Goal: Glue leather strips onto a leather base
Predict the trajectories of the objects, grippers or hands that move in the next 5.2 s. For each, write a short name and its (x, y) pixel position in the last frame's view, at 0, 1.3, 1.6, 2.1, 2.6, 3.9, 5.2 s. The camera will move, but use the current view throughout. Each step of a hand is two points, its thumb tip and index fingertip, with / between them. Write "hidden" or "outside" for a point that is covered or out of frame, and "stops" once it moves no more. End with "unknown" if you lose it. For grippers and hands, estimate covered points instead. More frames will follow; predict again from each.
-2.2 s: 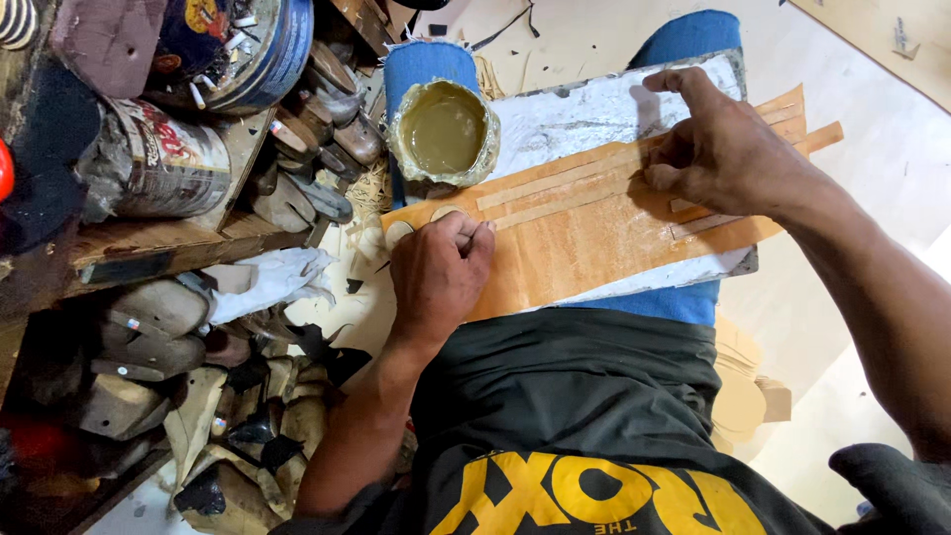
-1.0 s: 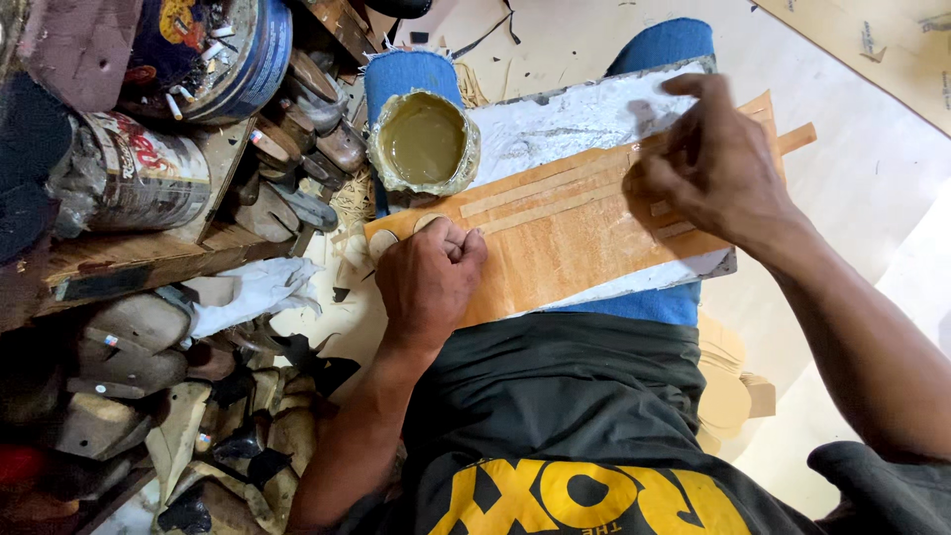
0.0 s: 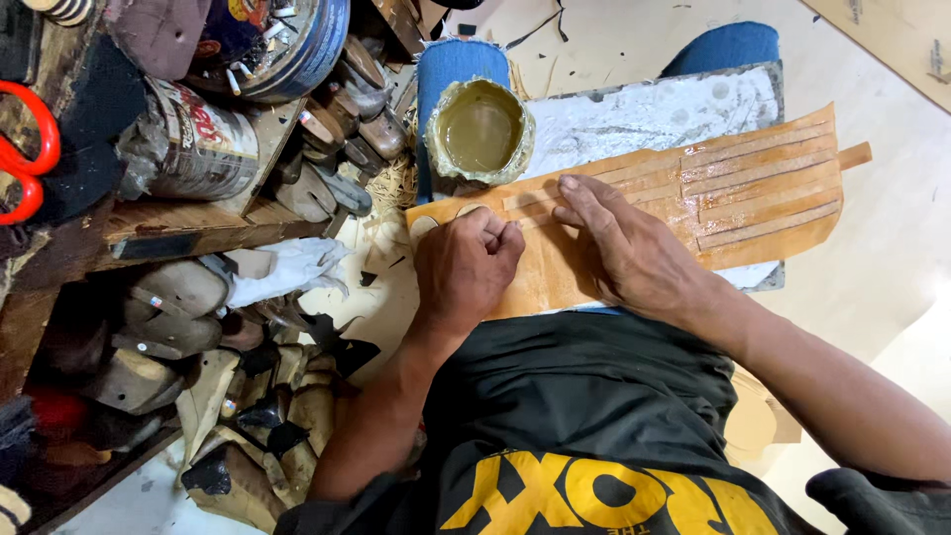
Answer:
left hand: (510, 225)/(500, 252) (546, 278)/(530, 231) (523, 283)/(482, 218) (522, 283)/(488, 218) (523, 291)/(491, 217) (507, 280)/(486, 220) (500, 282)/(480, 220)
right hand: (577, 236)/(558, 180) (670, 216)/(692, 139) (493, 226)/(475, 135) (515, 197)/(502, 133) (717, 244)/(715, 192) (615, 276)/(663, 200) (590, 293)/(581, 229)

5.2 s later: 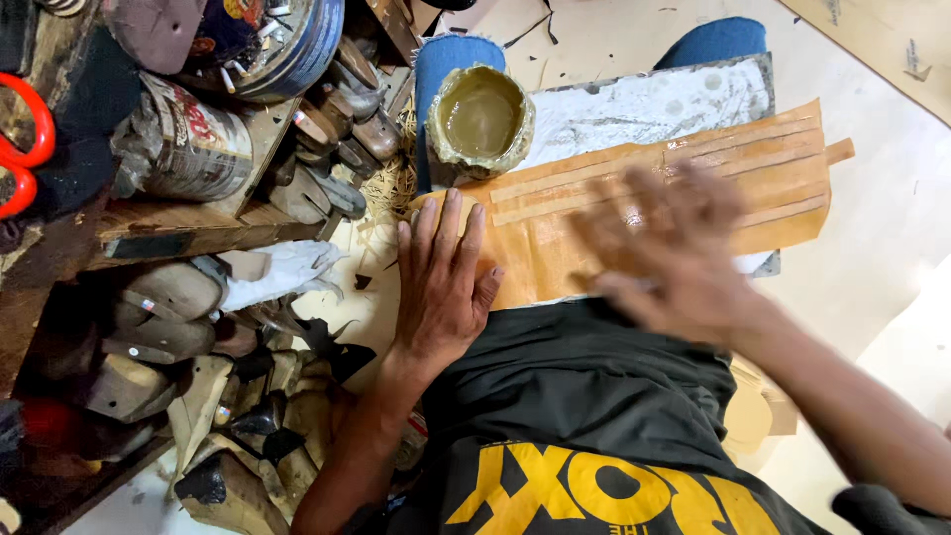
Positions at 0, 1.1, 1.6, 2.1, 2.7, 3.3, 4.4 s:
left hand: (501, 271)/(479, 210) (500, 272)/(490, 215) (500, 277)/(470, 209) (501, 275)/(474, 208) (506, 273)/(473, 208) (510, 274)/(474, 208) (515, 289)/(482, 208)
right hand: (590, 279)/(580, 216) (514, 203)/(498, 108) (509, 204)/(481, 116) (568, 327)/(535, 270) (655, 294)/(680, 242) (594, 279)/(612, 226) (846, 169)/(853, 141)

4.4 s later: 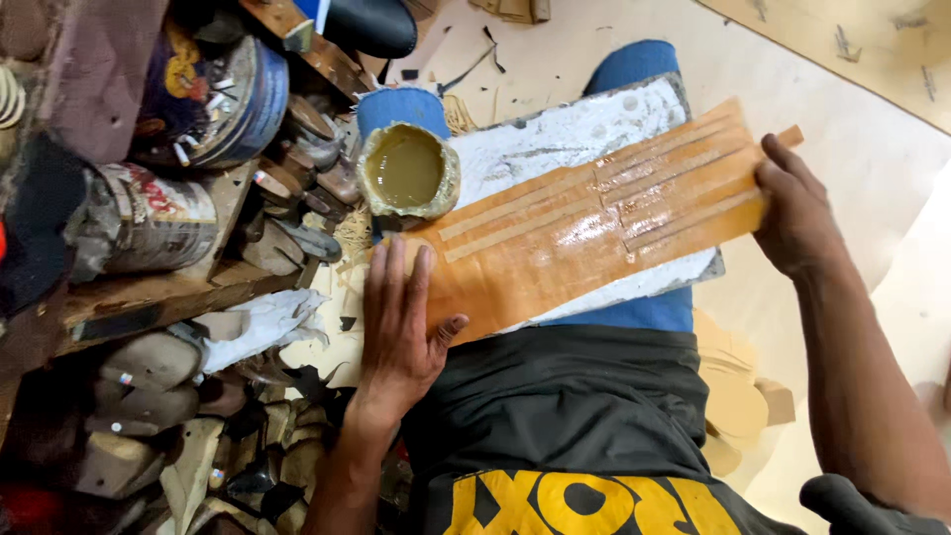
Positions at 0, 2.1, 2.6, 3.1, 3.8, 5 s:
wide tan leather base: (572, 230) (566, 231) (566, 231) (565, 229) (547, 235) (547, 235)
thin tan leather strip: hidden outside outside outside (493, 242) (525, 257)
left hand: (464, 322)/(423, 248) outside outside (39, 159)/outside (435, 306)/(450, 275) (473, 342)/(460, 309)

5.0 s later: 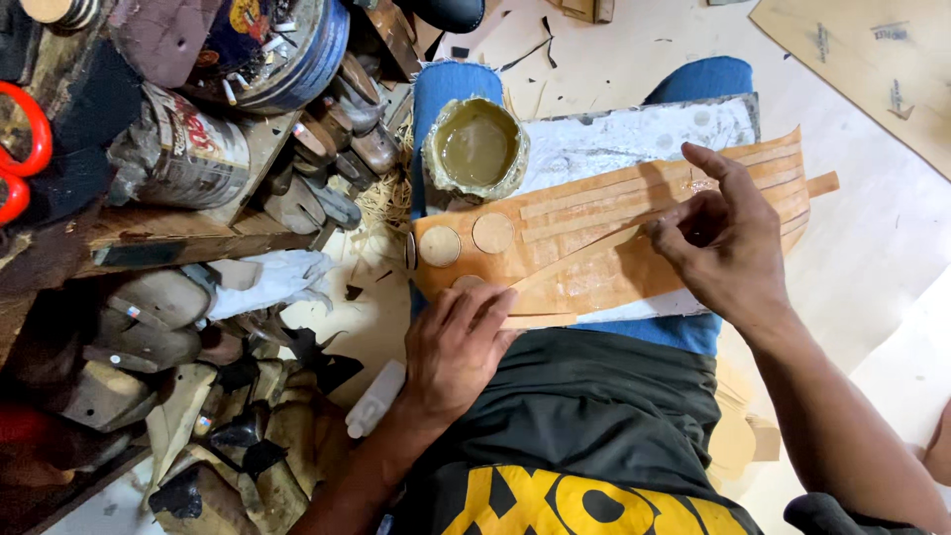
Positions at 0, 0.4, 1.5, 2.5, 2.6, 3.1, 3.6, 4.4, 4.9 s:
thin tan leather strip: (532, 321) (534, 320) (533, 322) (535, 322) (536, 322) (446, 320) (504, 313) (486, 298) (523, 311)
left hand: (512, 331)/(510, 295) (512, 333)/(508, 295) (509, 324)/(508, 296) (511, 317)/(513, 295) (510, 317)/(512, 295) (435, 301)/(439, 283) (484, 304)/(488, 288) (469, 292)/(471, 272) (506, 287)/(511, 282)
right hand: (653, 224)/(685, 152) (708, 182)/(749, 97) (626, 187)/(626, 204) (622, 287)/(625, 217) (605, 296)/(601, 228) (545, 318)/(517, 282) (573, 310)/(563, 262) (568, 305)/(563, 256) (631, 264)/(653, 215)

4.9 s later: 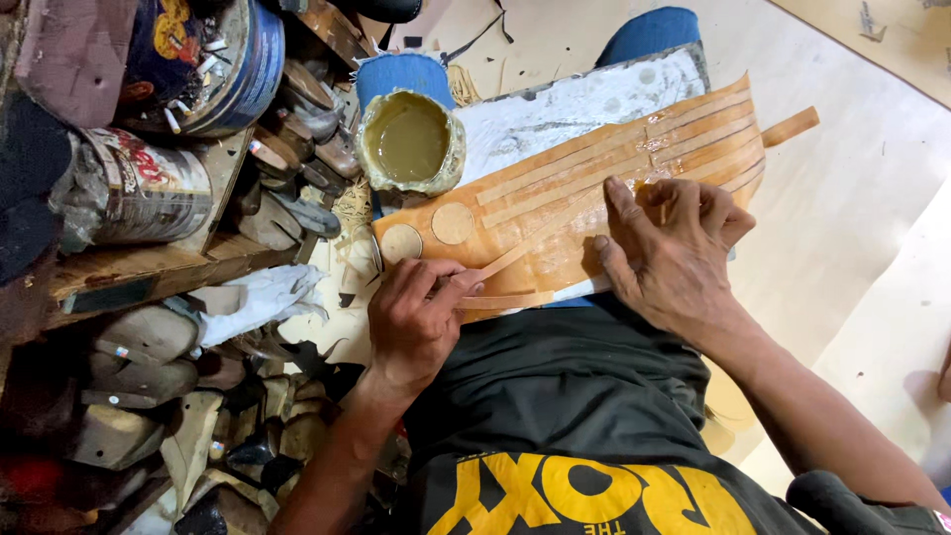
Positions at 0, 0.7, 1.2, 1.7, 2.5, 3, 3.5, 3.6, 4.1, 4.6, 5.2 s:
thin tan leather strip: (550, 230) (535, 216) (542, 218) (535, 226) (584, 220) (579, 213) (576, 217) (578, 216) (573, 214) (571, 213) (580, 214)
thin tan leather strip: (495, 302) (481, 296) (441, 257) (404, 275) (447, 253) (508, 217) (511, 215) (506, 217) (501, 213) (502, 212) (512, 218)
left hand: (475, 280)/(479, 275) (447, 256)/(456, 253) (440, 256)/(442, 254) (438, 265)/(443, 268) (493, 254)/(493, 256) (503, 244)/(499, 259) (503, 243)/(496, 268) (504, 242)/(494, 269) (496, 240)/(479, 268) (493, 241)/(477, 269) (493, 244)/(466, 270)
right hand: (597, 238)/(612, 185) (599, 216)/(630, 139) (615, 225)/(663, 134) (683, 189)/(734, 98) (683, 171)/(719, 82) (669, 167)/(700, 90) (664, 171)/(689, 100) (666, 172)/(688, 102) (655, 171)/(684, 107) (654, 175)/(685, 103) (678, 162)/(700, 106)

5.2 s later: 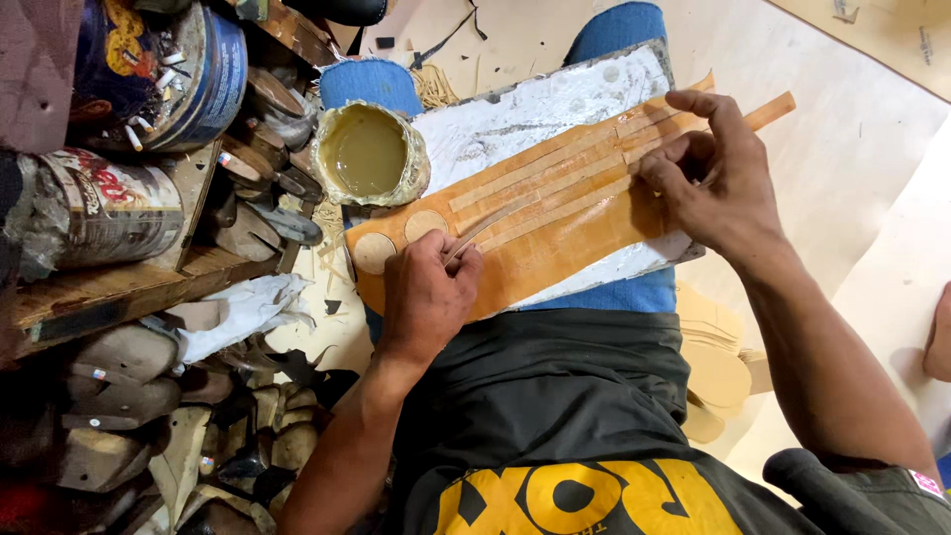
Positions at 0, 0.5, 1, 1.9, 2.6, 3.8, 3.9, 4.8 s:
thin tan leather strip: (486, 223) (487, 221) (490, 219) (467, 248) (477, 245) (433, 242) (439, 242) (526, 199)
left hand: (468, 250)/(442, 277) (466, 250)/(441, 275) (470, 244)/(462, 266) (430, 261)/(441, 231) (443, 268)/(464, 247) (417, 289)/(417, 271) (424, 286)/(425, 285) (503, 236)/(524, 214)
right hand: (646, 161)/(666, 104) (706, 146)/(782, 37) (547, 268)/(524, 217) (497, 307)/(470, 246) (566, 266)/(589, 190) (313, 164)/(339, 113) (349, 160)/(385, 134) (580, 209)/(551, 158)

